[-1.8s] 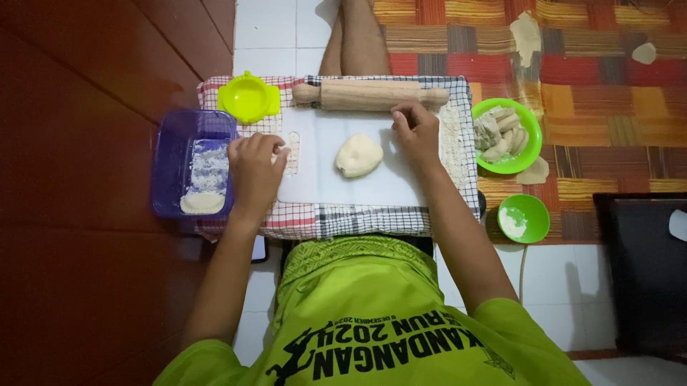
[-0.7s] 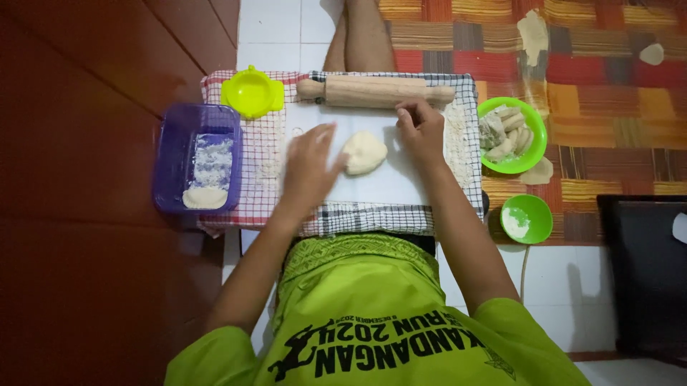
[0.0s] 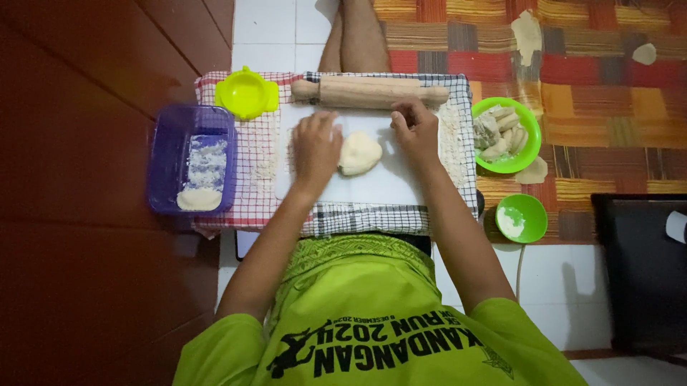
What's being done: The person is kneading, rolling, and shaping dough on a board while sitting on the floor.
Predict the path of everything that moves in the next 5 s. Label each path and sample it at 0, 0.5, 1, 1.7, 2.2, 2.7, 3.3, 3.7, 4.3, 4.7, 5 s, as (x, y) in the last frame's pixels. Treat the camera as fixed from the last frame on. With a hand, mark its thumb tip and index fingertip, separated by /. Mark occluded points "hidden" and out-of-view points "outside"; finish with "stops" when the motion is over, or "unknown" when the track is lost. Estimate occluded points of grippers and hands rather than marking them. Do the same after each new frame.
left hand: (339, 127)/(339, 115) (326, 132)/(322, 115) (323, 144)/(319, 131) (332, 175)/(319, 159) (344, 191)/(321, 169) (349, 203)/(322, 181) (331, 186)/(317, 164) (324, 151)/(318, 129) (329, 149)/(312, 124) (323, 148)/(308, 128) (308, 168)/(304, 161)
right hand: (395, 113)/(393, 108) (394, 112)/(391, 115) (394, 110)/(390, 117) (395, 107)/(388, 117) (386, 114)/(386, 115) (387, 113)/(386, 115) (386, 115)/(387, 116) (388, 114)/(388, 116) (390, 115)/(388, 116) (405, 142)/(405, 133) (416, 179)/(418, 159)

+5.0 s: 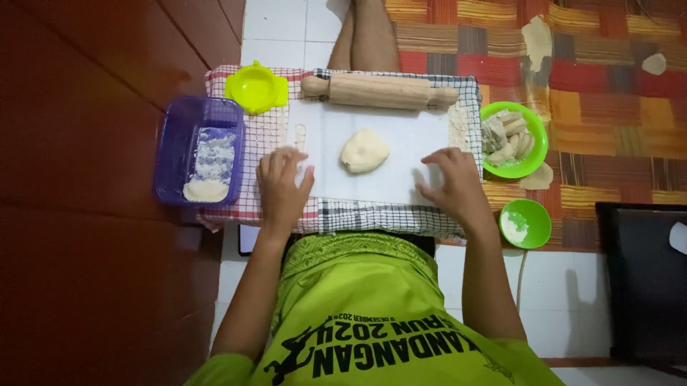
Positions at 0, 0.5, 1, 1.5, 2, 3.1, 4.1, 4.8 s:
left hand: (312, 167)/(308, 159) (380, 233)/(384, 222) (386, 233)/(385, 223) (385, 230)/(384, 224) (376, 205)/(374, 208) (266, 93)/(251, 68) (279, 131)/(262, 99) (259, 151)/(282, 166)
right hand: (420, 182)/(422, 162) (413, 205)/(408, 189) (413, 206)/(406, 190) (413, 203)/(408, 188) (405, 104)/(404, 102) (289, 94)/(278, 87) (283, 144)/(270, 121) (281, 157)/(261, 123)

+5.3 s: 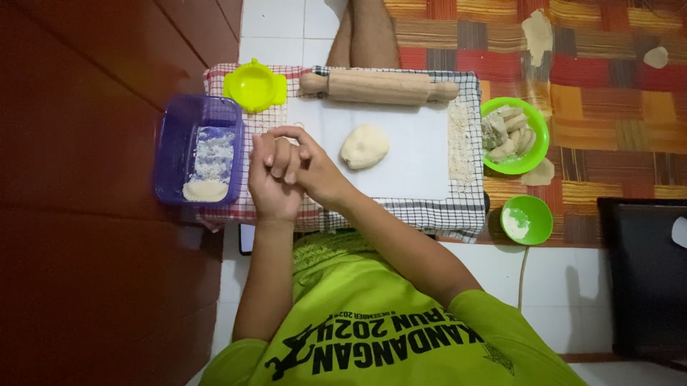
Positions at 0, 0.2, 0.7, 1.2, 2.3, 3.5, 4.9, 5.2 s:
left hand: (249, 139)/(266, 166) (224, 140)/(260, 154) (235, 167)/(242, 114) (255, 145)/(246, 92) (366, 203)/(326, 132) (300, 158)/(292, 115) (306, 156)/(297, 147) (305, 152)/(299, 151)
right hand: (274, 174)/(271, 126) (277, 177)/(278, 131) (284, 161)/(276, 152) (284, 131)/(271, 139) (304, 77)/(277, 101) (322, 87)/(298, 51) (418, 104)/(409, 112) (419, 105)/(410, 111)

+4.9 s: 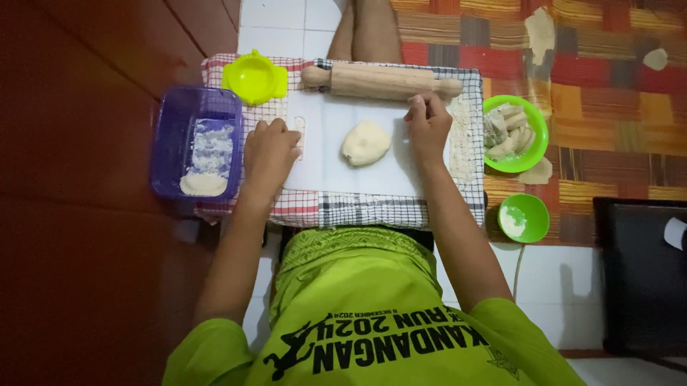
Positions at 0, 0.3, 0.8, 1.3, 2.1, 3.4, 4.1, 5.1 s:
left hand: (303, 148)/(294, 139) (302, 144)/(296, 142) (287, 131)/(276, 135) (285, 137)/(263, 142) (264, 142)/(268, 135) (271, 142)/(258, 140) (254, 133)/(240, 131) (269, 123)/(259, 147)

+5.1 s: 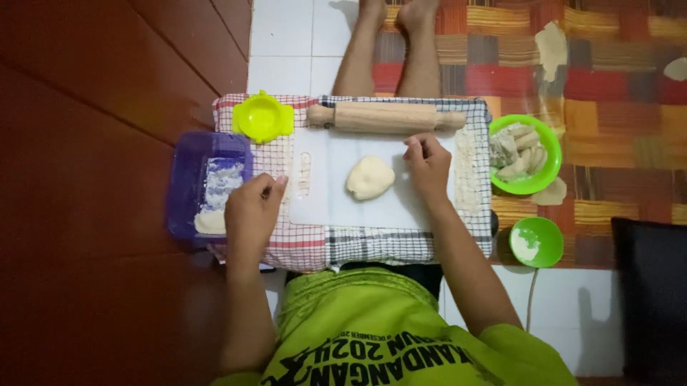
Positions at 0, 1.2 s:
left hand: (283, 180)/(274, 202) (283, 168)/(275, 175)

